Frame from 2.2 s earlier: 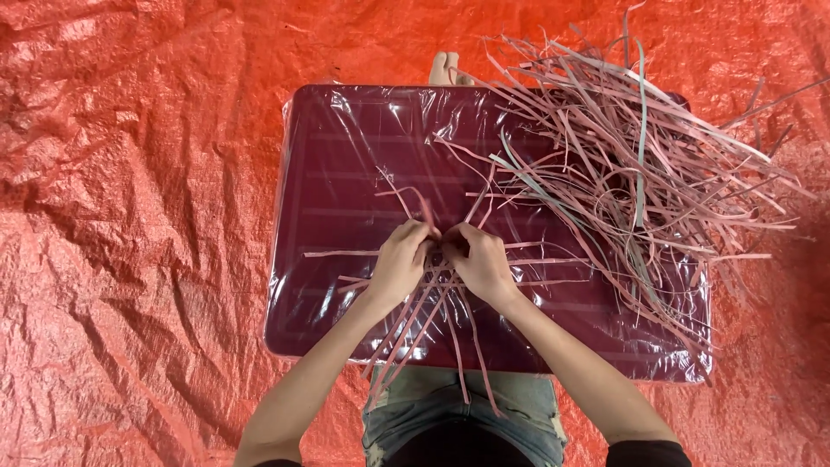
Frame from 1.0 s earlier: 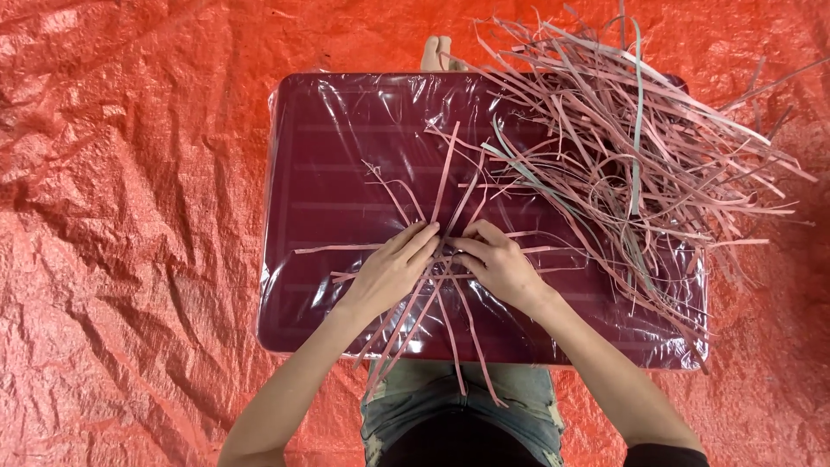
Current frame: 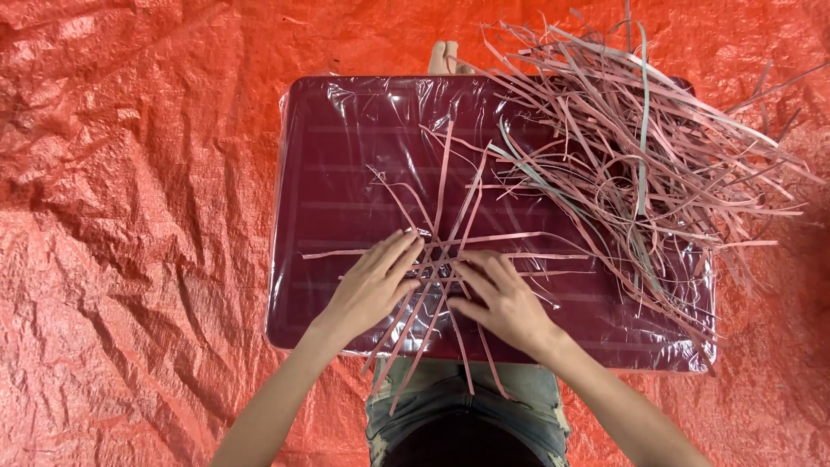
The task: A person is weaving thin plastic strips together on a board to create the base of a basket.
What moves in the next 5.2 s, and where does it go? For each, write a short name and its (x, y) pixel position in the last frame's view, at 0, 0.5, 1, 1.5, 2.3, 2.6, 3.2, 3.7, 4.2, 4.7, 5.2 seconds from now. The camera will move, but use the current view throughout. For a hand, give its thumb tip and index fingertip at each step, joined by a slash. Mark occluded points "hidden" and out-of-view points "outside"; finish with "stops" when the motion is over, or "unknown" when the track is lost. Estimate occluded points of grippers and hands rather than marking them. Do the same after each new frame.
woven lattice of pink strips: (437, 263) (433, 275) (431, 273) (431, 274) (430, 271) (430, 272) (430, 273) (436, 283) (434, 285) (434, 286) (426, 290)
left hand: (418, 283)/(424, 245) (421, 293)/(413, 272) (415, 282)/(419, 269) (406, 276)/(415, 272) (422, 285)/(430, 250) (421, 283)/(430, 250) (425, 283)/(428, 251) (435, 302)/(419, 271) (433, 299)/(419, 277) (433, 300)/(419, 280) (422, 300)/(413, 267)
right hand: (450, 299)/(451, 267) (452, 276)/(444, 268) (446, 275)/(437, 269) (444, 267)/(433, 272) (445, 280)/(440, 258) (443, 279)/(436, 260) (443, 278)/(436, 261) (460, 290)/(453, 278) (465, 287)/(449, 283) (467, 287)/(446, 284) (592, 209)/(604, 194)

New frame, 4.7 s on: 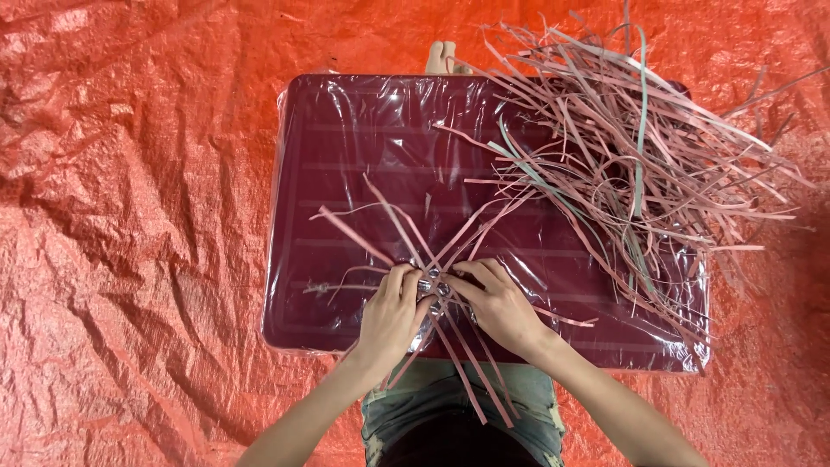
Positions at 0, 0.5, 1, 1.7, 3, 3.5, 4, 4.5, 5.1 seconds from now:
woven lattice of pink strips: (434, 285) (426, 290) (437, 288) (429, 288) (420, 286) (423, 285) (418, 292) stops
single pink plastic strip: hidden hidden hidden hidden (713, 219) (724, 164) (443, 273) (449, 246) (563, 181)
left hand: (432, 300)/(418, 280) (421, 300)/(413, 266) (438, 300)/(424, 268) (411, 295)/(408, 265) (414, 304)/(403, 265) (416, 302)/(405, 266) (470, 306)/(456, 253) (456, 296)/(454, 291) (289, 267)/(288, 260)
right hand: (467, 287)/(446, 283) (592, 210)/(604, 196) (585, 208)/(591, 210) (633, 184)/(638, 181) (736, 264)/(727, 254) (737, 207)/(718, 189) (471, 293)/(451, 291) (459, 269)/(458, 272) (581, 201)/(567, 190)

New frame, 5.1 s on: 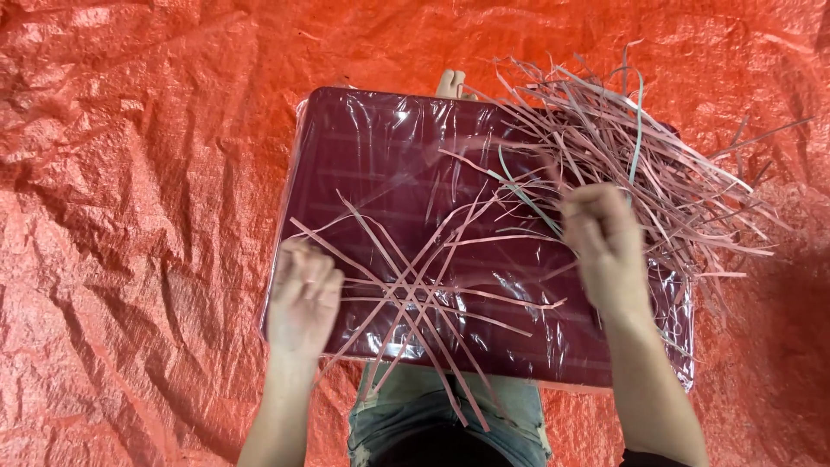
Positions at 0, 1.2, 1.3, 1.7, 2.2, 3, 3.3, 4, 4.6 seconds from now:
single pink plastic strip: (560, 195) (447, 250) (449, 250) (506, 203) (398, 226) (502, 233) (521, 204) (469, 231) (430, 249)
left hand: (299, 255)/(299, 248) (389, 266)/(366, 239) (389, 264)/(368, 239) (382, 273)/(371, 245) (399, 277)/(371, 245) (402, 261)/(406, 258) (399, 263)/(404, 262) (403, 274)/(413, 269) (400, 269)/(404, 263)
right hand: (576, 214)/(563, 202) (465, 241)/(448, 266) (466, 246)/(450, 271) (511, 209)/(501, 218) (390, 221)/(384, 229) (502, 233)/(495, 240) (521, 194)/(511, 200) (472, 231)/(462, 238) (437, 249)/(434, 256)

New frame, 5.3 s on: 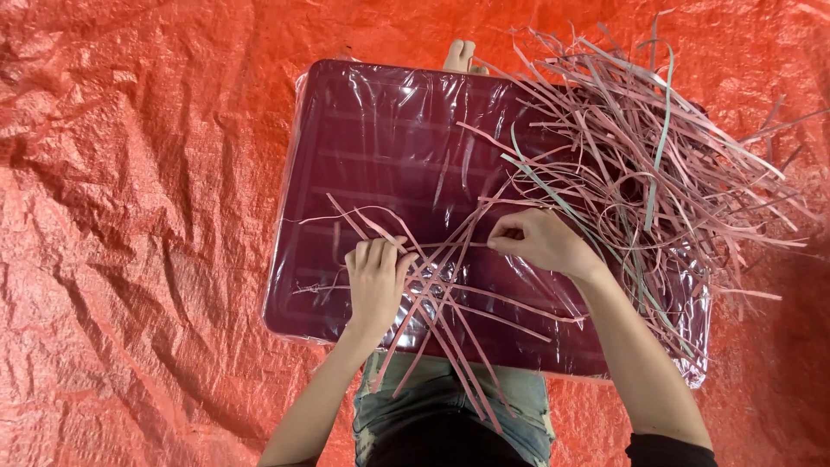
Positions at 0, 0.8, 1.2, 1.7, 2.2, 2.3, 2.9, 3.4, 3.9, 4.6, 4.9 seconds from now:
single pink plastic strip: (454, 244) (439, 254) (440, 254) (445, 254) (444, 257) (443, 257) (444, 258) (445, 260) (444, 262) (448, 258) (450, 257)
left hand: (416, 255)/(404, 244) (421, 253)/(386, 219) (434, 292)/(426, 245) (433, 294)/(431, 250) (435, 293)/(431, 256) (435, 292)/(432, 256) (439, 294)/(432, 262) (438, 292)/(432, 261) (419, 268)/(426, 265) (432, 257)/(440, 252) (431, 254)/(449, 257)
right hand: (491, 247)/(490, 249) (478, 264)/(486, 244) (450, 290)/(450, 255) (453, 291)/(453, 253) (452, 289)/(453, 257) (450, 289)/(453, 257) (450, 287)/(451, 261) (449, 277)/(445, 251) (432, 265)/(431, 252) (454, 257)/(446, 245) (448, 249)/(447, 235)

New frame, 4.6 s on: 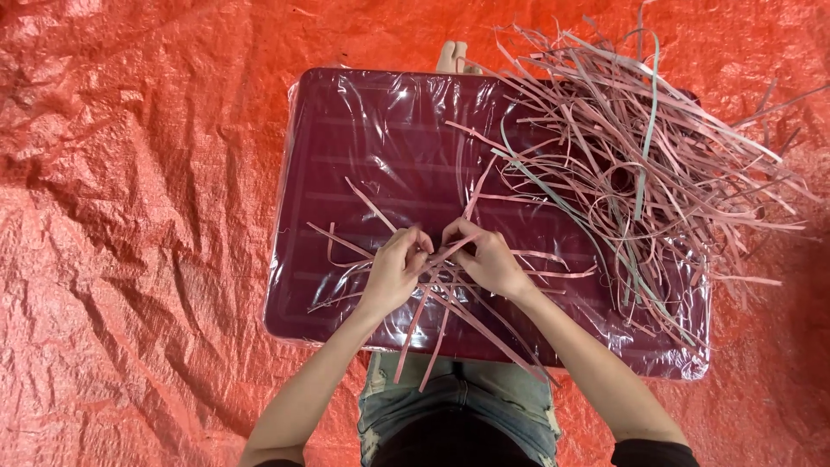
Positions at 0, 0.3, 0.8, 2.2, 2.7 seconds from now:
left hand: (424, 256)/(432, 251) (422, 254)/(440, 255) (417, 257)/(436, 237) (406, 273)/(414, 262) (408, 268)/(430, 251)
right hand: (446, 255)/(437, 243) (440, 248)/(438, 234) (439, 259)/(459, 236) (451, 294)/(453, 280) (445, 303)/(456, 284)

